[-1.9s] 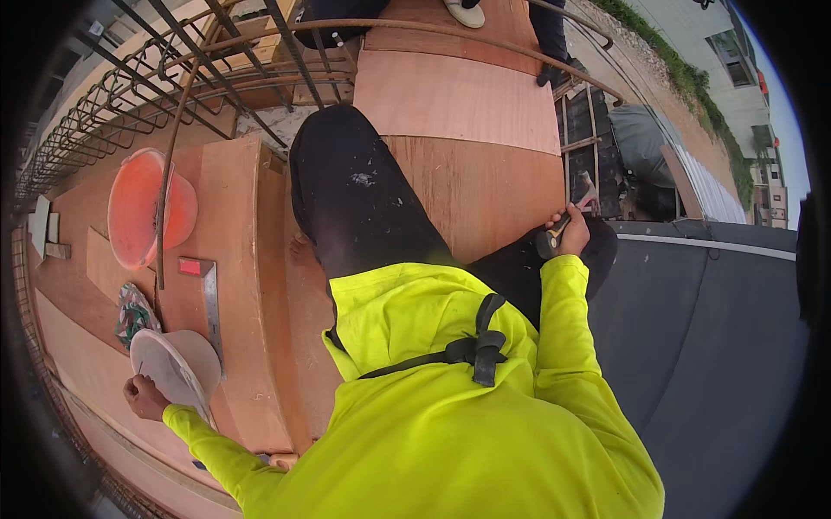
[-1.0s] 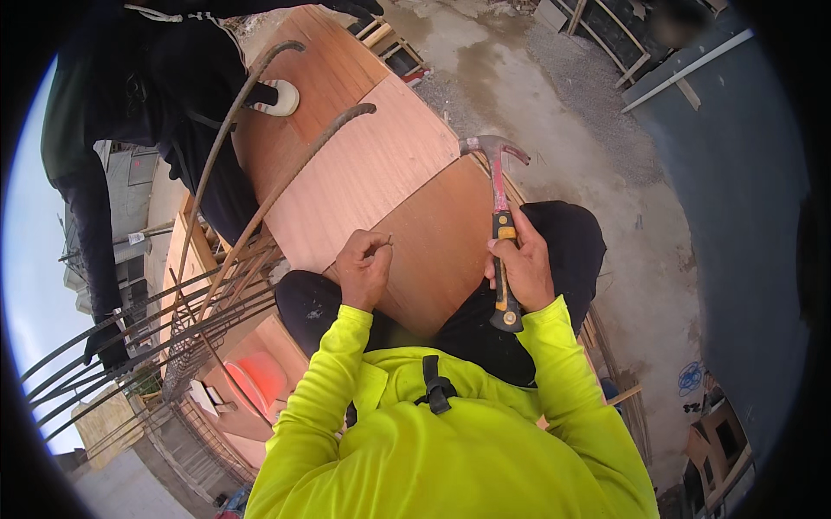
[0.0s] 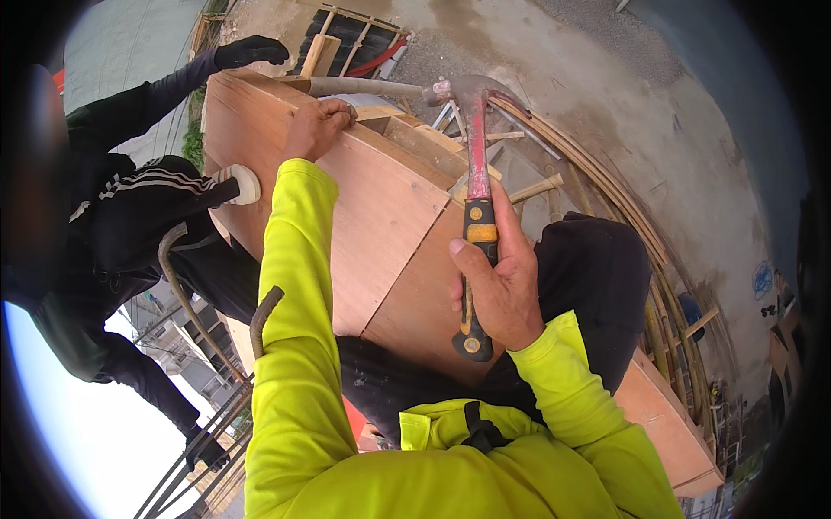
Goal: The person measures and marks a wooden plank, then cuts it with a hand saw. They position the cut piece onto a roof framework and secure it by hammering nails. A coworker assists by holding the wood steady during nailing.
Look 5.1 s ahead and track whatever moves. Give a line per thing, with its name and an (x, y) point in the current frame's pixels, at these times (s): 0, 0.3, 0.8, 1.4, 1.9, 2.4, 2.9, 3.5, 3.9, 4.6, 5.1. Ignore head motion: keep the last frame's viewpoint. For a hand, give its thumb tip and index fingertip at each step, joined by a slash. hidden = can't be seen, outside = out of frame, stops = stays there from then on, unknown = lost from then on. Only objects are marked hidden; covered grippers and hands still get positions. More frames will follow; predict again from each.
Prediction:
claw hammer with red shaft and black-yellow grip: (479, 210) (430, 175) (397, 181) (396, 183) (428, 165) (401, 181) (437, 162) (439, 167) (417, 172) (378, 188) (419, 163)
left hand: (345, 116)/(351, 117) (351, 112)/(357, 110) (355, 116)/(362, 113) (355, 109)/(360, 108) (355, 108)/(358, 105) (346, 107)/(354, 103) (336, 172)/(290, 163) stops
right hand: (464, 235)/(489, 169) (413, 211)/(438, 158) (386, 203)/(411, 158) (387, 203)/(420, 154) (398, 194)/(434, 147) (389, 204)/(416, 156) (396, 194)/(431, 148) (400, 194)/(445, 150) (386, 196)/(424, 147) (375, 201)/(408, 152) (382, 193)/(423, 144)

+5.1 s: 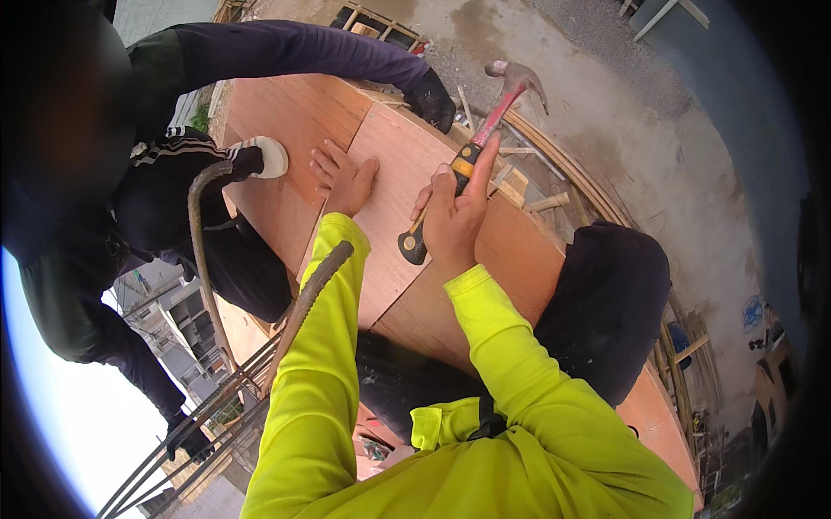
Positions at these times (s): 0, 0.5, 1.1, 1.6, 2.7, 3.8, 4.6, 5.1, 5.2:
claw hammer with red shaft and black-yellow grip: (469, 156) (422, 160) (413, 160) (431, 161) (593, 326) (551, 318) (558, 341) (656, 354) (672, 357)
small steel nail: hidden hidden hidden hidden hidden hidden (390, 462) (477, 285) (488, 203)
left hand: (376, 159)/(324, 143) (375, 159)/(324, 143) (376, 160)/(324, 144) (376, 161)/(325, 144) (465, 291)/(452, 261) (421, 447)/(418, 442) (397, 469)/(392, 464) (474, 288)/(478, 289) (474, 217)/(477, 216)
right hand: (431, 180)/(472, 139) (412, 176)/(447, 130) (408, 185)/(431, 141) (443, 174)/(459, 122) (583, 354)/(585, 315) (576, 345)/(564, 314) (575, 367)/(563, 335) (639, 373)/(651, 335) (655, 370)/(668, 332)

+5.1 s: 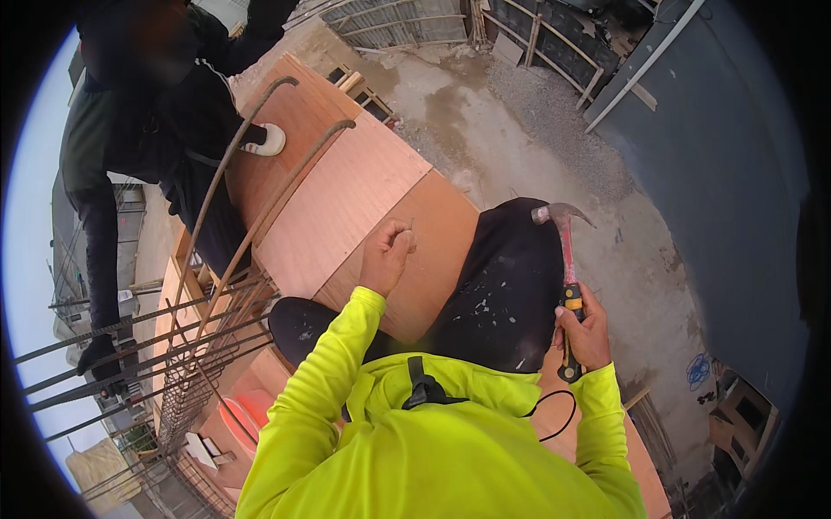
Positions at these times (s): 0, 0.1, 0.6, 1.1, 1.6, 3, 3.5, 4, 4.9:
claw hammer with red shaft and black-yellow grip: (571, 291) (588, 293) (537, 187) (487, 151) (478, 146) (476, 151) (477, 149) (483, 121) (489, 126)
small steel nail: (410, 226) (424, 175) (405, 155) (408, 161) (409, 161) (413, 165) (411, 168) (410, 175) hidden
left hand: (408, 234)/(411, 236) (413, 187)/(415, 188) (407, 162)/(404, 159) (408, 165)/(408, 162) (407, 167)/(404, 164) (411, 169)/(411, 171) (412, 170)/(415, 170) (392, 170)/(384, 141) (396, 172)/(386, 142)
right hand: (559, 306)/(563, 279) (574, 303)/(579, 277) (539, 213)/(537, 183) (491, 163)/(481, 143) (484, 155)/(471, 139) (480, 155)/(468, 134) (476, 149)/(463, 119) (483, 140)/(476, 113) (486, 149)/(478, 119)

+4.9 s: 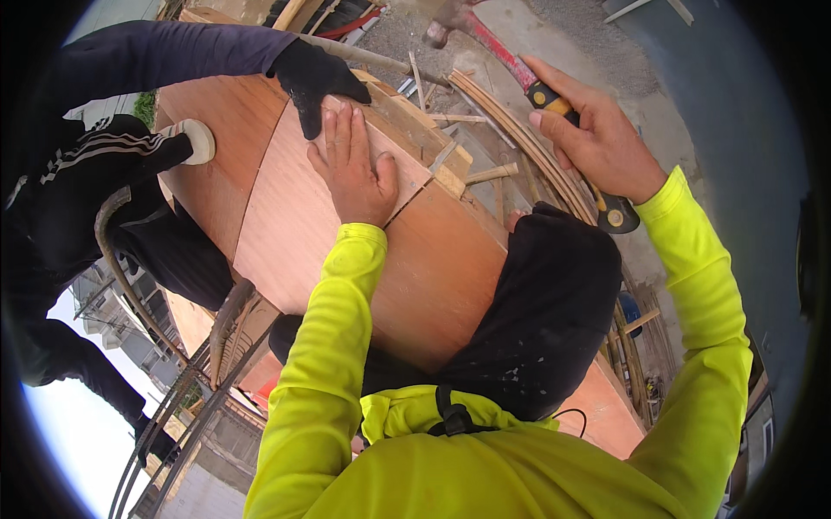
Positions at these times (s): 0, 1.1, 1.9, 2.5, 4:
claw hammer with red shaft and black-yellow grip: (541, 96) (520, 188) (553, 140) (529, 191) (513, 298)
left hand: (382, 156)/(358, 110) (376, 154)/(360, 109) (373, 158)/(362, 111) (375, 153)/(362, 107) (312, 443)/(312, 439)
right hand: (536, 144)/(520, 77) (531, 170)/(507, 111) (545, 166)/(534, 105) (527, 217)/(511, 160) (519, 316)/(520, 296)

